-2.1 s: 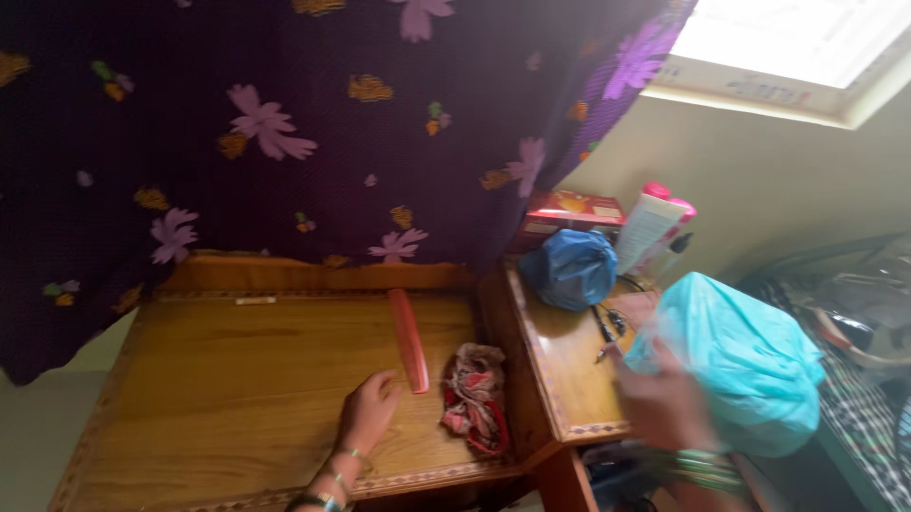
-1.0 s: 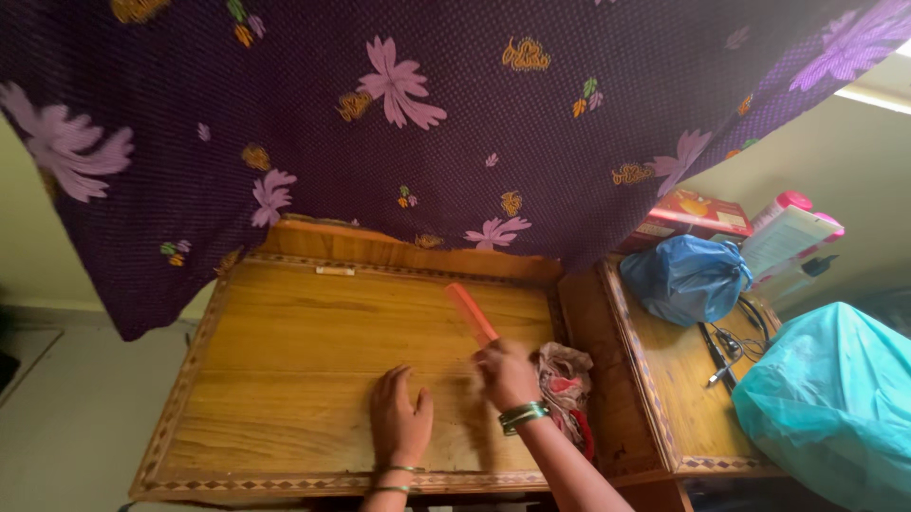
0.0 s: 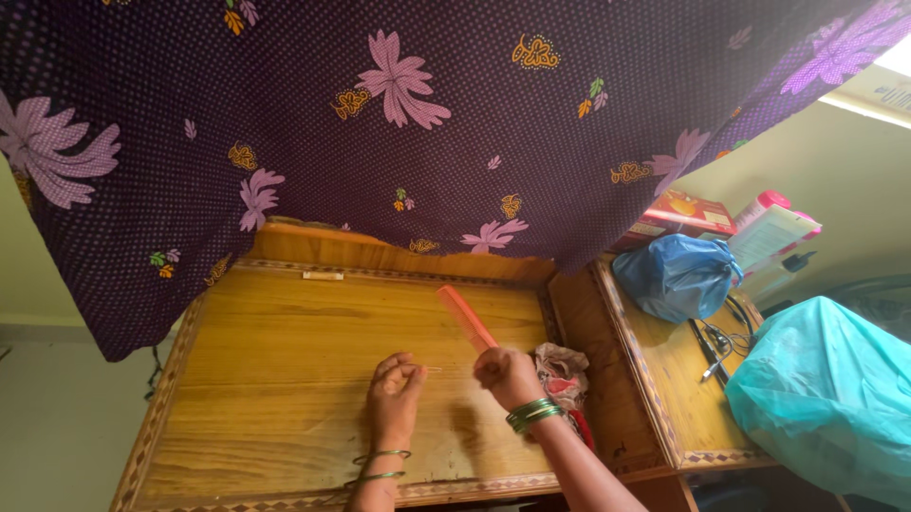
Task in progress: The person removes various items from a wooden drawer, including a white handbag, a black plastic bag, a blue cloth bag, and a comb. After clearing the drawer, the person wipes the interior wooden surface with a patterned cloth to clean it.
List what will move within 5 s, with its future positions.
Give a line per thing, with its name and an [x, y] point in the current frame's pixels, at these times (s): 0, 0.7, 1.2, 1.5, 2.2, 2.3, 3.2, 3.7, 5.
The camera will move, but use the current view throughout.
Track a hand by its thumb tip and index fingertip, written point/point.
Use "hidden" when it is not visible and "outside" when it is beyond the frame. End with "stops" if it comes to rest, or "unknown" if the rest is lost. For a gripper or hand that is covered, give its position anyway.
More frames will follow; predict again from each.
orange-pink plastic comb: [471, 323] [492, 330] [492, 330] [474, 317] [453, 360] [440, 398] [480, 473] hidden hidden
red and beige patterned cloth: [564, 384] [564, 384] [564, 384] [564, 384] [564, 384] [564, 384] [564, 384] [544, 387] [427, 355]
left hand: [422, 368]/[419, 375] [467, 398]/[462, 394] [474, 392]/[475, 387] [449, 379]/[450, 376] [402, 360]/[393, 349] [401, 359]/[394, 350] [410, 364]/[405, 357] [413, 361]/[406, 353] [383, 342]/[377, 331]
right hand: [480, 371]/[480, 369] [579, 389]/[575, 385] [625, 385]/[618, 376] [494, 340]/[502, 322] [496, 380]/[484, 365] [477, 398]/[462, 384] [527, 460]/[515, 454] [543, 372]/[537, 356] [389, 315]/[389, 302]

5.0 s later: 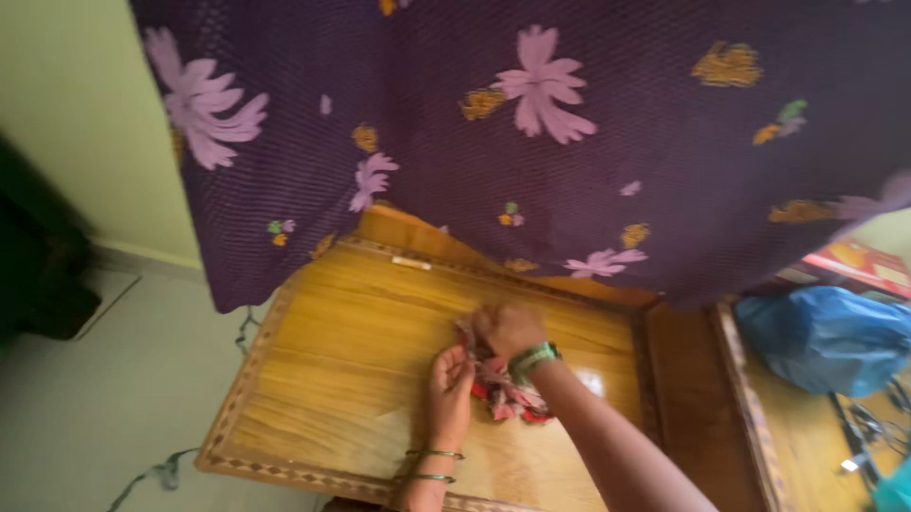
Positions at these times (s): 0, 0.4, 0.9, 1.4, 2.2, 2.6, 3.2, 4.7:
red and beige patterned cloth: [504, 381] [502, 370] [502, 370] [502, 370] [502, 363] [599, 331] [444, 334] [432, 395]
small cream-colored stick: [411, 263] [409, 253] [496, 360] [649, 458] hidden hidden hidden hidden
left hand: [468, 361]/[462, 347] [438, 347]/[433, 333] [497, 370]/[502, 370] [526, 403]/[527, 421] [452, 362]/[452, 353] [438, 356]/[438, 351] [444, 357]/[442, 351] [529, 404]/[507, 366]
right hand: [478, 335]/[480, 320] [426, 281]/[413, 265] [515, 381]/[514, 373] [681, 473]/[673, 460] [455, 380]/[464, 337] [585, 314]/[581, 310] [452, 357]/[453, 328] [532, 394]/[532, 369]

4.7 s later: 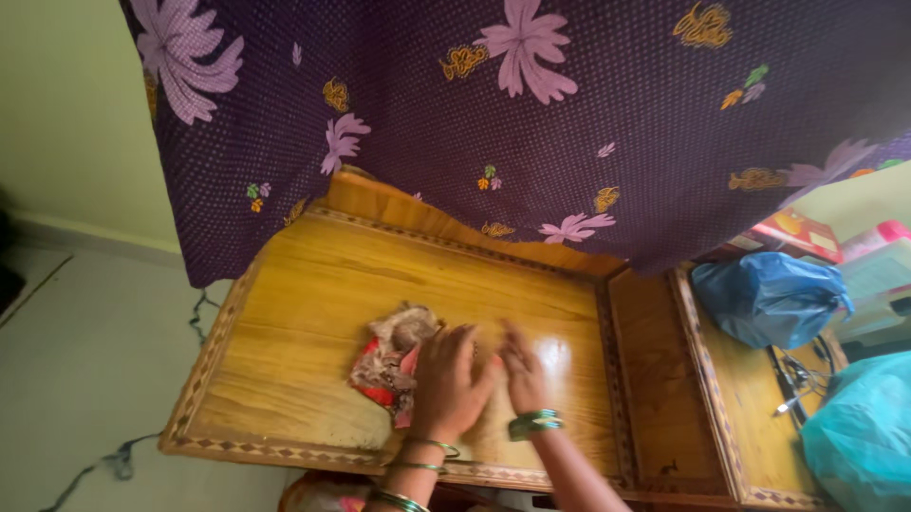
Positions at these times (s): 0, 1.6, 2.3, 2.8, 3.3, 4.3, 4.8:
red and beige patterned cloth: [394, 361] [394, 361] [403, 362] [318, 385] [330, 341] [403, 301] [352, 260]
left hand: [496, 358]/[474, 324] [529, 458]/[518, 411] [482, 375]/[442, 318] [355, 413]/[362, 384] [342, 362]/[347, 352] [414, 331]/[428, 301] [404, 273]/[394, 242]
right hand: [497, 353]/[496, 329] [535, 445]/[538, 404] [511, 382]/[518, 347] [513, 382]/[520, 347] [514, 379]/[521, 344] [517, 383]/[522, 348] [524, 384]/[531, 349]

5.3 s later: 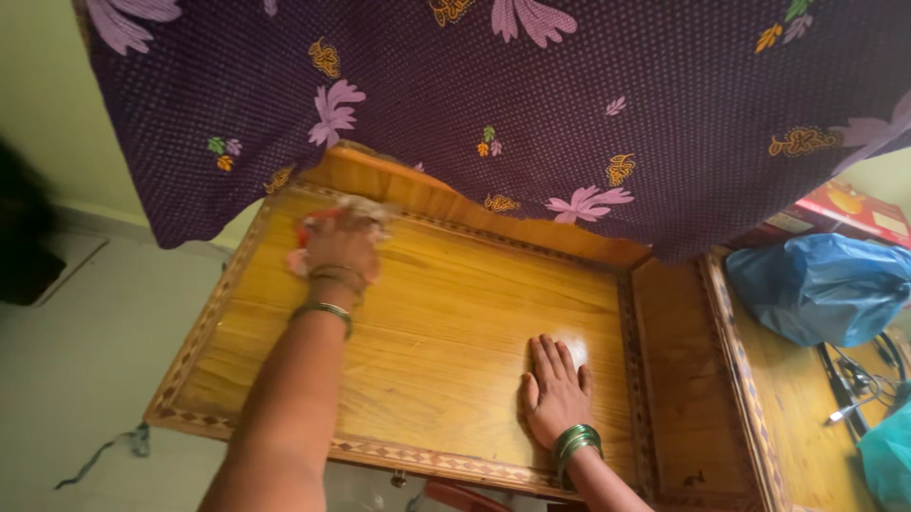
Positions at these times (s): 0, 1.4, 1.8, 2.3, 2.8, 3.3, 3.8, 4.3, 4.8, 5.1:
red and beige patterned cloth: [339, 235] [156, 437] [23, 459] [285, 349] [352, 318] [417, 336] [308, 234] [455, 247] [335, 179] [472, 219]
left hand: [362, 253]/[359, 218] [161, 454]/[186, 387] [49, 476]/[56, 415] [318, 395]/[315, 334] [358, 368]/[354, 327] [447, 354]/[440, 310] [337, 226]/[312, 200] [469, 244]/[442, 210] [390, 209]/[346, 180] [509, 226]/[461, 195]

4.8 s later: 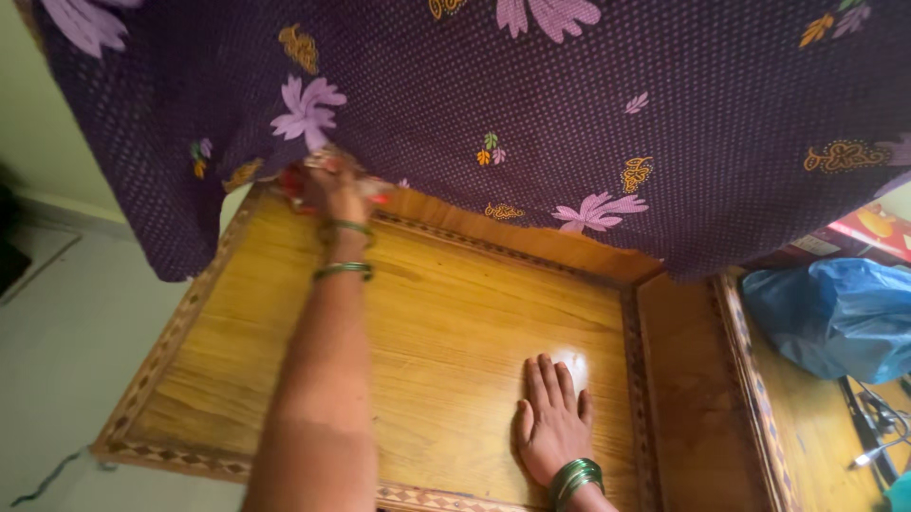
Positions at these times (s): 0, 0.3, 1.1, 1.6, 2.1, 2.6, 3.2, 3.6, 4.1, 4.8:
red and beige patterned cloth: [330, 185] [471, 233] [450, 238] [450, 238] [385, 207] [463, 237] [628, 281] [620, 373] [630, 442] [579, 464]
left hand: [386, 219]/[341, 186] [509, 242]/[461, 207] [462, 305]/[426, 244] [351, 373]/[331, 314] [350, 366]/[331, 308] [350, 369]/[330, 312] [352, 371]/[331, 315] [345, 375]/[327, 316] unknown
right hand: [525, 405]/[535, 359] [528, 406]/[538, 360] [530, 409]/[539, 361] [459, 280]/[480, 231] [376, 235]/[363, 212] [463, 271]/[444, 254] [604, 290]/[621, 264] [605, 395]/[615, 377] [637, 408]/[653, 400] [560, 497]/[553, 447]

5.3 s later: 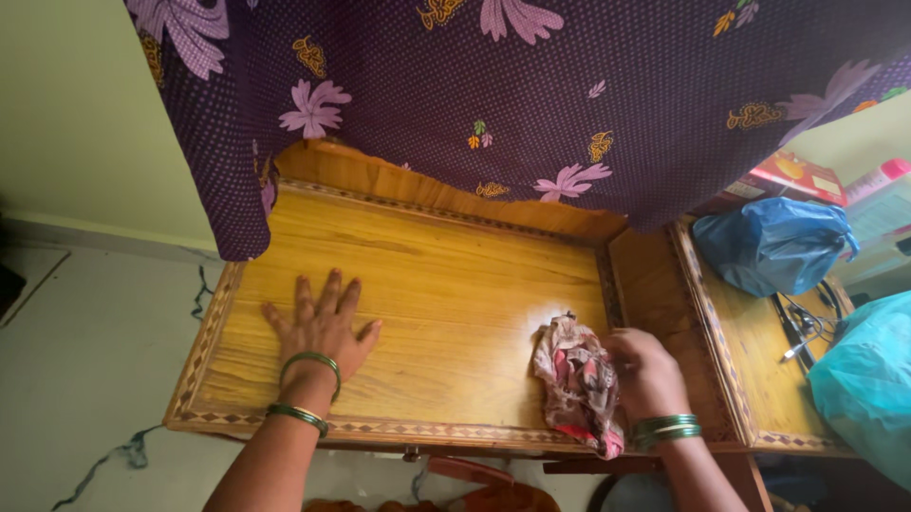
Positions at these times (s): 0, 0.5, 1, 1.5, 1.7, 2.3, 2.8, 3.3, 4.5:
red and beige patterned cloth: [578, 381] [571, 378] [575, 356] [572, 272] [487, 244] [577, 269] [589, 358] [479, 400] [528, 304]
right hand: [610, 364]/[604, 341] [596, 378]/[589, 346] [532, 375]/[552, 337] [548, 283]/[555, 250] [467, 253]/[477, 221] [550, 281]/[559, 246] [562, 368]/[578, 336] [441, 401]/[451, 355] [507, 308]/[523, 287]

